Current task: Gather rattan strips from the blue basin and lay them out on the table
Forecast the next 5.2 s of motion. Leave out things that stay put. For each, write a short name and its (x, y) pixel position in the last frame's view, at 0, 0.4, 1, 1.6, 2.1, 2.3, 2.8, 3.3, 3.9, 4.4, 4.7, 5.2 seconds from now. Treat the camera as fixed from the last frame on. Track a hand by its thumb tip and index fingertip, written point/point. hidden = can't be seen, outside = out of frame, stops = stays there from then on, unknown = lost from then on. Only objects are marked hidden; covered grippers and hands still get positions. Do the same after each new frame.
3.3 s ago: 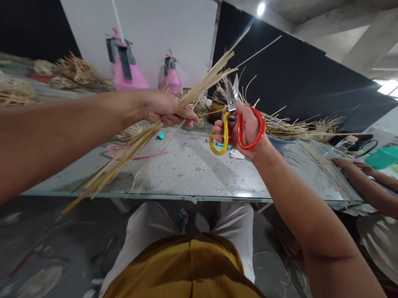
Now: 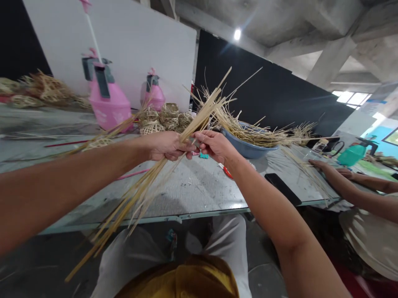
bundle of rattan strips: (179, 142) (122, 109) (173, 133) (192, 100) (204, 110) (202, 113) (201, 120) (200, 123) (197, 125) (188, 121) (173, 127) (148, 126)
left hand: (204, 152)/(192, 153) (140, 93)/(145, 101) (186, 124)/(189, 129) (205, 100)/(207, 107) (216, 109)/(216, 116) (212, 112)/(213, 119) (209, 128)/(208, 133) (209, 132)/(205, 134) (211, 129)/(205, 134) (197, 119)/(200, 129) (182, 126)/(187, 129) (150, 119)/(153, 116)
right hand: (193, 134)/(194, 136) (235, 111)/(234, 111) (184, 156)/(178, 154) (184, 133)/(190, 127) (188, 137)/(189, 133) (184, 149)/(189, 145) (186, 155)/(192, 151) (182, 158)/(190, 150) (180, 153)/(185, 152) (186, 155)/(188, 154) (187, 153)/(185, 158) (179, 175)/(176, 168)

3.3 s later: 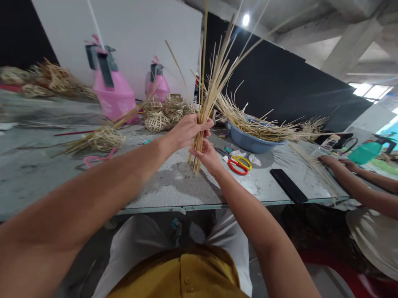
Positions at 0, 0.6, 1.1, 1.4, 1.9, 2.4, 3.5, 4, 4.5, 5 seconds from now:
bundle of rattan strips: (205, 114) (202, 115) (193, 112) (177, 118) (152, 115) (149, 117) (148, 112) (185, 119) (195, 123) (200, 127)
left hand: (214, 124)/(210, 125) (216, 120)/(210, 125) (202, 110)/(204, 119) (186, 117)/(191, 119) (153, 108)/(156, 105) (147, 104)/(165, 110) (147, 101)/(156, 107) (201, 117)/(200, 123) (201, 128)/(203, 128) (199, 120)/(209, 127)
right hand: (187, 149)/(194, 143) (184, 145)/(189, 144) (190, 147)/(192, 147) (191, 145)/(189, 150) (183, 167)/(180, 160) (175, 164)/(175, 163) (186, 166)/(185, 167) (179, 152)/(182, 153) (184, 146)/(188, 156) (188, 143)/(189, 159)

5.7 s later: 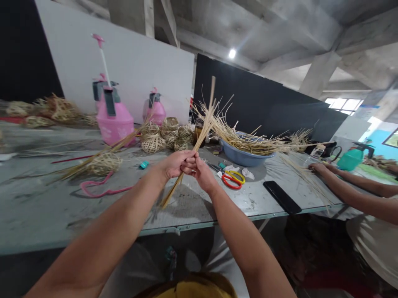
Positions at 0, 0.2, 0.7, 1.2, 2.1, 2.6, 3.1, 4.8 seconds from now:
bundle of rattan strips: (194, 153) (196, 155) (209, 168) (73, 131) (96, 143) (121, 140) hidden hidden
pink string: (98, 189) (98, 189) (98, 189) (98, 189) (168, 157) (214, 149) hidden (212, 158)
left hand: (200, 154)/(194, 157) (202, 157)/(194, 159) (213, 174)/(204, 180) (74, 131)/(72, 130) (98, 141)/(100, 142) (120, 138)/(121, 136) unknown
right hand: (194, 154)/(188, 160) (197, 153)/(192, 158) (229, 137)/(226, 141) (168, 178)/(166, 176) (173, 171)/(171, 174) (219, 156)/(216, 158) (199, 160)/(195, 160) (216, 141)/(216, 144)

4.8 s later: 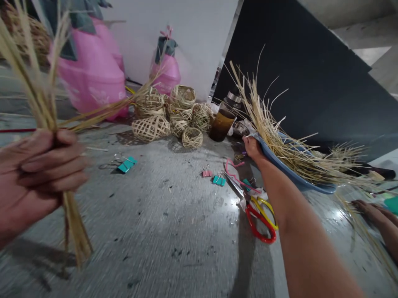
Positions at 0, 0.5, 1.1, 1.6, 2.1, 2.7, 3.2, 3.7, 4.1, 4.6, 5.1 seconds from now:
bundle of rattan strips: hidden (92, 155) (183, 176) (181, 179) (181, 185) (183, 187) (184, 189) (185, 189) (186, 188) (185, 187) (182, 191)
right hand: (244, 139)/(242, 144) (244, 146)/(241, 146) (195, 163)/(194, 168) (202, 172)/(204, 170) (202, 177)/(203, 177) (195, 183)/(197, 176) (196, 184)/(197, 175) (195, 182)/(199, 175) (195, 183)/(200, 185) (197, 181)/(201, 184) (192, 185)/(200, 187)

